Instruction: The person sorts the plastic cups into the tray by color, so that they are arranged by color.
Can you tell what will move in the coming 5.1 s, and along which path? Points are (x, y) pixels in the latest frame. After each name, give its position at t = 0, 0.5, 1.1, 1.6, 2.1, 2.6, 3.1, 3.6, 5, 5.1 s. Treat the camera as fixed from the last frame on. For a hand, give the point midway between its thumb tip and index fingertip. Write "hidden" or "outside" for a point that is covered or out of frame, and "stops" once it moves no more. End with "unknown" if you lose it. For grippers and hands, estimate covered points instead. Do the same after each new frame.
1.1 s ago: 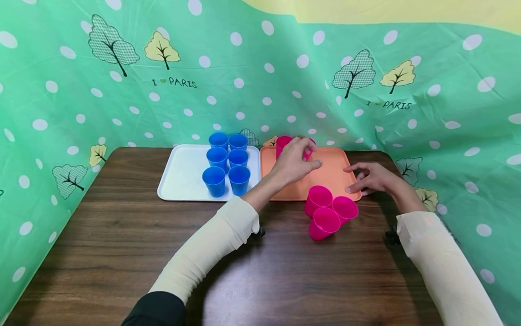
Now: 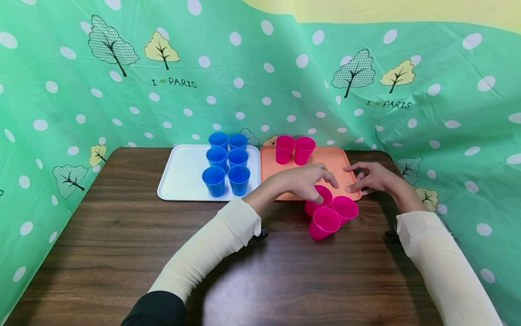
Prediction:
pink plastic cup: (317, 201) (319, 199) (319, 199) (318, 193) (310, 180) (301, 172) (298, 167) (293, 164) hidden hidden
left hand: (337, 197) (335, 203) (334, 200) (335, 192) (326, 178) (316, 170) (311, 164) (306, 161) (311, 155) (313, 156)

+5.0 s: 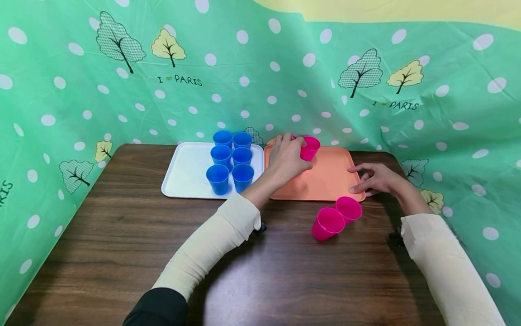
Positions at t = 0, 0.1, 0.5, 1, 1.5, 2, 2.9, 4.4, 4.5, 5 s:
pink plastic cup: (348, 211) (348, 211) (348, 211) (348, 211) (348, 211) (350, 210) (350, 209) (335, 184) (334, 181) (330, 173)
left hand: (316, 155) (318, 156) (328, 163) (349, 181) (363, 202) (365, 209) (364, 211) (349, 183) (348, 182) (342, 175)

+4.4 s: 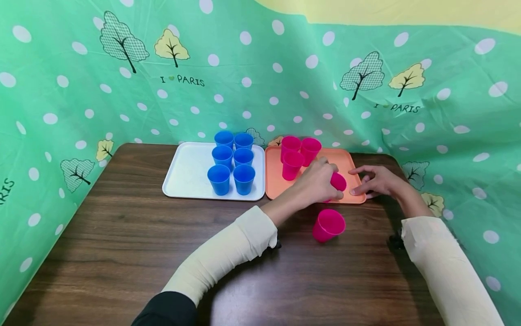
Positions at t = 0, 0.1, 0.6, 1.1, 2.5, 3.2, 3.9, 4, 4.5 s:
pink plastic cup: (335, 186) (335, 183) (331, 174) (328, 171) (321, 164) (319, 165) stops
left hand: (350, 185) (349, 184) (343, 177) (337, 176) (329, 173) (343, 176) (358, 211) (358, 218) (352, 233)

